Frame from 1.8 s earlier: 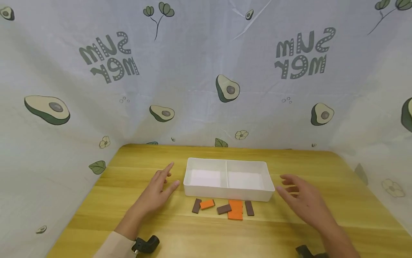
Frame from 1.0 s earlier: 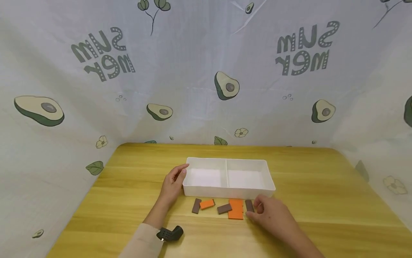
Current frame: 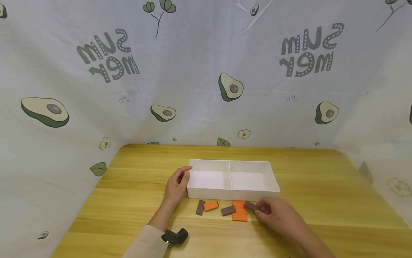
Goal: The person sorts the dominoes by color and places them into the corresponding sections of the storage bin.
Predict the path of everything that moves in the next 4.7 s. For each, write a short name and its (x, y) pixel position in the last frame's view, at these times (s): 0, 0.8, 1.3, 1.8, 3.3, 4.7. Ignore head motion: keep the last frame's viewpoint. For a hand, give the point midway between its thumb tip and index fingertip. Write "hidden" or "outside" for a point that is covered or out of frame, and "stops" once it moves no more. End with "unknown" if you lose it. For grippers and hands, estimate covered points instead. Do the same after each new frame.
brown domino: (252, 206) (212, 172) (203, 170) (198, 173) stops
right hand: (262, 214) (224, 178) (213, 173) (209, 174) (218, 177) (240, 211)

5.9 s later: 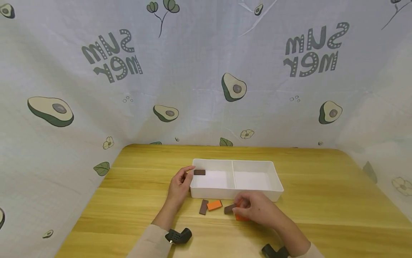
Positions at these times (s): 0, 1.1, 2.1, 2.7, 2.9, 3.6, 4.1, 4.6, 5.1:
brown domino: (230, 209) (226, 197) (212, 168) (200, 173) (199, 174) stops
right hand: (241, 211) (238, 200) (222, 170) (209, 173) (209, 174) (210, 178) (210, 177) stops

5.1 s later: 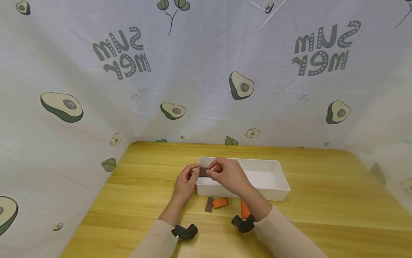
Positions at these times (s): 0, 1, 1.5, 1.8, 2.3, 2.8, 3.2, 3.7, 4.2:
brown domino: hidden hidden (220, 204) (221, 203) (221, 205) (219, 202) (218, 182) (217, 167) (213, 167)
orange domino: (220, 203) (219, 203) (222, 217) stops
right hand: (216, 173) (227, 207) (229, 210) (233, 206) (234, 210) (230, 205) (229, 186) (228, 171) (223, 169)

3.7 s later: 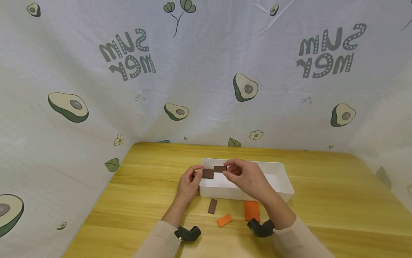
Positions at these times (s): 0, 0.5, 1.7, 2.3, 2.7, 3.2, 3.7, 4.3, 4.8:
brown domino: (220, 168) (217, 168) (208, 182) stops
right hand: (232, 172) (227, 170) (220, 183) (220, 182) (219, 181) (216, 174) (215, 187) (221, 208) (226, 215)

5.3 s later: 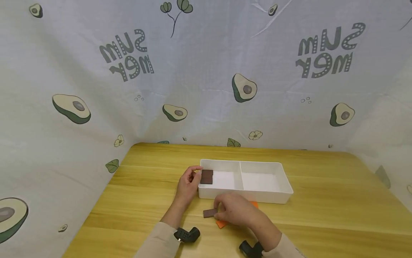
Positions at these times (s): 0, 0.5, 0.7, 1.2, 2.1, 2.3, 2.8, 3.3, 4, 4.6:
brown domino: (210, 213) (212, 206) (212, 200) (219, 192) (219, 174) (216, 180) (212, 187) (206, 187) stops
right hand: (223, 217) (220, 209) (221, 202) (229, 195) (231, 177) (228, 182) (225, 188) (221, 189) (222, 180) (245, 197)

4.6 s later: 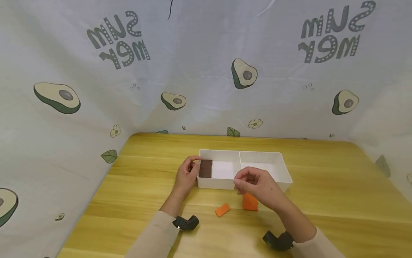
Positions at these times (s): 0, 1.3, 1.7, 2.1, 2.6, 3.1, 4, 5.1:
orange domino: (223, 210) (222, 210) (221, 209) (221, 209) (223, 207) (233, 196) (258, 162) (247, 165)
right hand: (242, 186) (234, 213) (234, 213) (234, 213) (235, 211) (246, 199) (272, 164) (258, 165)

